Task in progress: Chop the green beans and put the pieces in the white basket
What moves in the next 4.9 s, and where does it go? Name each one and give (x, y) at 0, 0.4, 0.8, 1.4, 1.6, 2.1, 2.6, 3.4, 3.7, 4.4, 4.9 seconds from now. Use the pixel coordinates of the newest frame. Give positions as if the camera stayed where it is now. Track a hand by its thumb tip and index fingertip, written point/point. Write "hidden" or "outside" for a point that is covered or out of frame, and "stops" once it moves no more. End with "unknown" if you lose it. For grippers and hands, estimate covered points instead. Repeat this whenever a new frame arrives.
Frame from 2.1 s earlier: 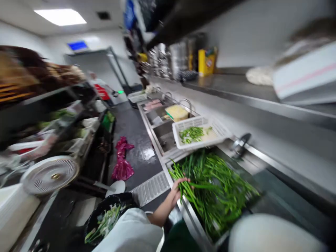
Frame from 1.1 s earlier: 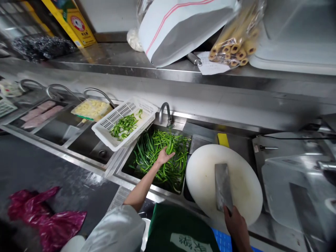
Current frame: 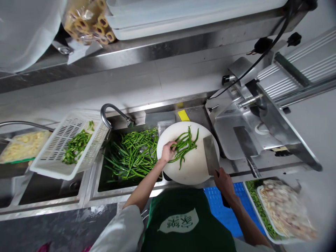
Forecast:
left hand: (175, 147)/(178, 145) (170, 147)/(172, 145) (172, 146)/(173, 145) (172, 152)/(171, 149) (170, 152)/(169, 153) (160, 154)/(159, 154) (169, 129)/(172, 129) (189, 143)/(187, 143) (173, 140)/(172, 137) (174, 146)/(178, 144) (178, 146)/(179, 145)

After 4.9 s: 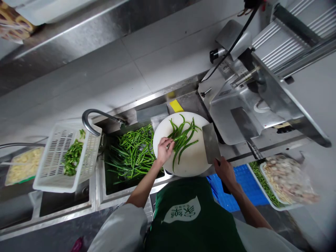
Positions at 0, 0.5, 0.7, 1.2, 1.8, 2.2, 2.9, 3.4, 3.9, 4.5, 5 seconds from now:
steel cleaver: (211, 145) (212, 144) (212, 145) (211, 144) (211, 143) (211, 143) (211, 144) (215, 141) stops
bunch of long green beans: (182, 138) (181, 137) (181, 138) (180, 136) (180, 134) (178, 134) (178, 133) (185, 144) (183, 146) (181, 146) (184, 143)
left hand: (172, 141)/(174, 140) (170, 141)/(170, 142) (175, 155)/(173, 154) (158, 153)/(162, 151) (177, 131)/(179, 132) (181, 154)/(182, 150) (170, 131)/(168, 127) (182, 150)/(179, 138) (171, 143)/(172, 136) (160, 139)/(159, 135) (168, 148)/(161, 141)
right hand: (215, 160)/(217, 162) (215, 160)/(217, 162) (215, 160)/(217, 162) (215, 159)/(217, 162) (215, 159)/(217, 161) (215, 159)/(218, 162) (215, 159)/(217, 162) (221, 157)/(223, 159) stops

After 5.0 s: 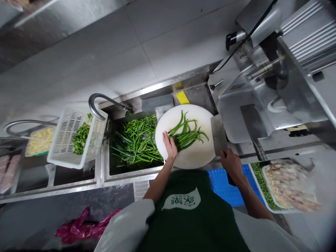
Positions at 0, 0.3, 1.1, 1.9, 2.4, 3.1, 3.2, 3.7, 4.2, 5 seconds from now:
left hand: (169, 140)/(163, 132) (188, 142)/(181, 130) (185, 145)/(183, 138) (186, 133)/(176, 125) (192, 145)/(184, 130) (181, 145)/(173, 136) (178, 141)/(171, 133) (170, 131)/(172, 129) (181, 143)/(182, 143) (188, 151)/(182, 135)

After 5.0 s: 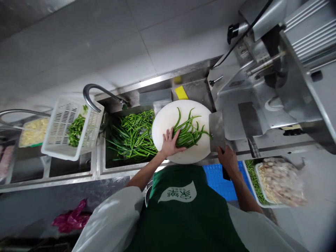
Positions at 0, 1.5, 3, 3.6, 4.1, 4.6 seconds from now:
steel cleaver: (217, 133) (219, 134) (185, 132) (182, 131) (178, 128) (175, 128)
left hand: (185, 146)/(180, 131) (171, 126)/(172, 124) (178, 132)/(170, 121) unknown
right hand: (219, 148)/(221, 150) (220, 149)/(222, 150) (189, 143)/(193, 145) (185, 143)/(190, 145) (180, 141)/(185, 143) (179, 140)/(184, 142)

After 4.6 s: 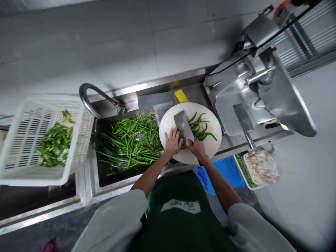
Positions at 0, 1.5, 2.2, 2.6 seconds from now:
steel cleaver: (184, 130) (193, 133) (190, 130) (189, 129)
left hand: (182, 139)/(180, 131) (192, 134)/(184, 123) (191, 134)/(185, 123) (188, 137)/(185, 128)
right hand: (189, 141)/(193, 142) (196, 142)/(200, 145) (191, 141)/(194, 143) (190, 140)/(193, 143)

